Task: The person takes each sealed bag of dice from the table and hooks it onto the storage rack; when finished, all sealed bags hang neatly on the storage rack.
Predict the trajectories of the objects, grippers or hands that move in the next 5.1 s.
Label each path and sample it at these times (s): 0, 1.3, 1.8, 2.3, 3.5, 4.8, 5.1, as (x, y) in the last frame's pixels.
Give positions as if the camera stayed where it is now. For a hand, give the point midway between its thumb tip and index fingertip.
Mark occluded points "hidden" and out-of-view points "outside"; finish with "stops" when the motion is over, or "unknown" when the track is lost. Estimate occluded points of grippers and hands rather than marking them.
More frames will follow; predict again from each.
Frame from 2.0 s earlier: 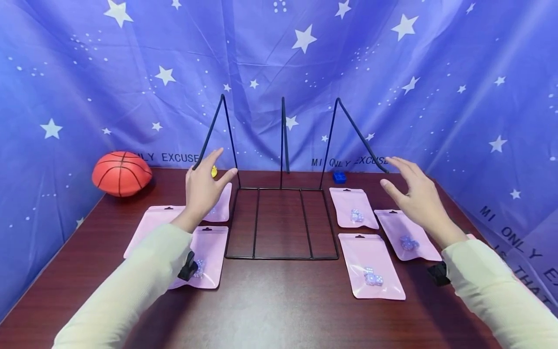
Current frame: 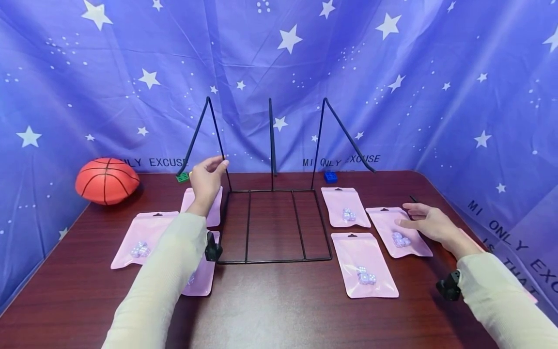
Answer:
pink sealed bag of dice: (398, 232) (399, 231) (399, 229) (401, 229) (403, 201) (386, 203) (374, 198)
right hand: (406, 215) (411, 221) (415, 219) (416, 216) (421, 191) (397, 189) (389, 183)

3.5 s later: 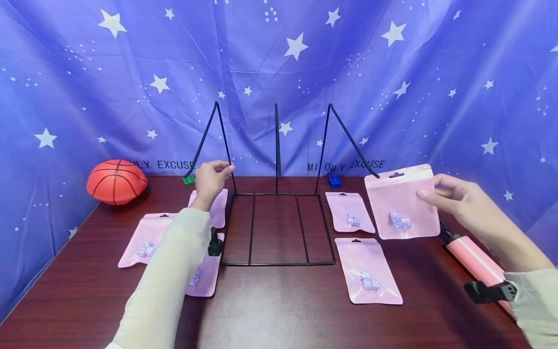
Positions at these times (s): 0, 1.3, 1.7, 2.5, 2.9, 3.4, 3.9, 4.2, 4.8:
pink sealed bag of dice: (403, 204) (372, 200) (366, 196) (351, 181) (348, 175) (341, 164) (337, 156) (336, 152) (333, 144)
right hand: (425, 196) (401, 193) (393, 188) (374, 178) (371, 170) (362, 158) (358, 151) (356, 146) (353, 139)

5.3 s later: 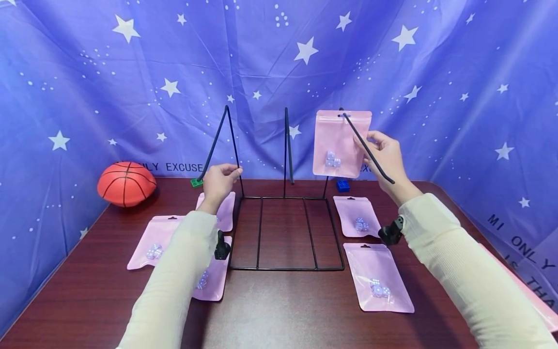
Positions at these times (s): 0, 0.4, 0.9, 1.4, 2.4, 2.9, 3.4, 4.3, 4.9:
right hand: (360, 138) (359, 137) (367, 138) (398, 170) (389, 256) (388, 258) (388, 262) (391, 260) (391, 259)

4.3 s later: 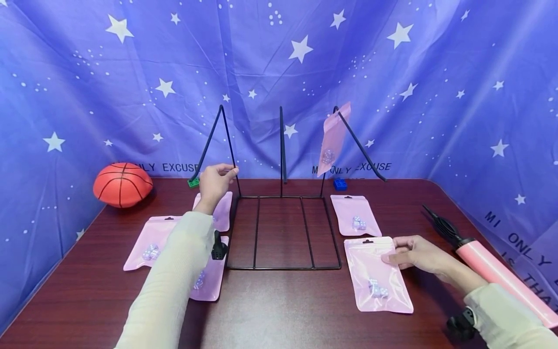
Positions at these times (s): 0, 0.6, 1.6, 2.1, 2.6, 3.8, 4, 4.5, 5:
pink sealed bag of dice: (378, 273) (375, 274) (389, 244) (389, 211) (382, 206) (359, 181) (355, 175) (349, 165) (343, 155)
right hand: (388, 258) (387, 257) (411, 229) (420, 198) (411, 193) (382, 167) (379, 163) (372, 152) (364, 141)

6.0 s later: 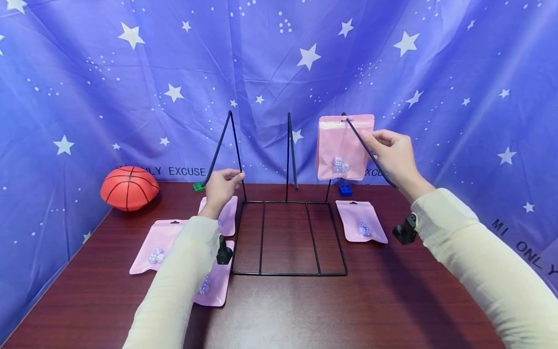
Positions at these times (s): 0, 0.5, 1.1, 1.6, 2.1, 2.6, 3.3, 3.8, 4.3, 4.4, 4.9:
right hand: (367, 135) (365, 135) (368, 135) (385, 147) (385, 184) (381, 203) (378, 210) (373, 213) (372, 219) (372, 220) (381, 212)

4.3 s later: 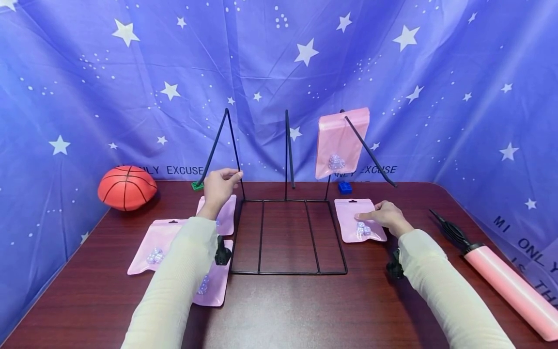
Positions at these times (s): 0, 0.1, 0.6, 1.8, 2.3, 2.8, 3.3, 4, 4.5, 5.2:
pink sealed bag of dice: (360, 220) (360, 219) (364, 217) (369, 215) (363, 220) (320, 234) (295, 212) (292, 189) (288, 184) (288, 167)
right hand: (372, 217) (372, 218) (381, 210) (385, 207) (381, 211) (345, 220) (321, 200) (316, 177) (311, 170) (311, 157)

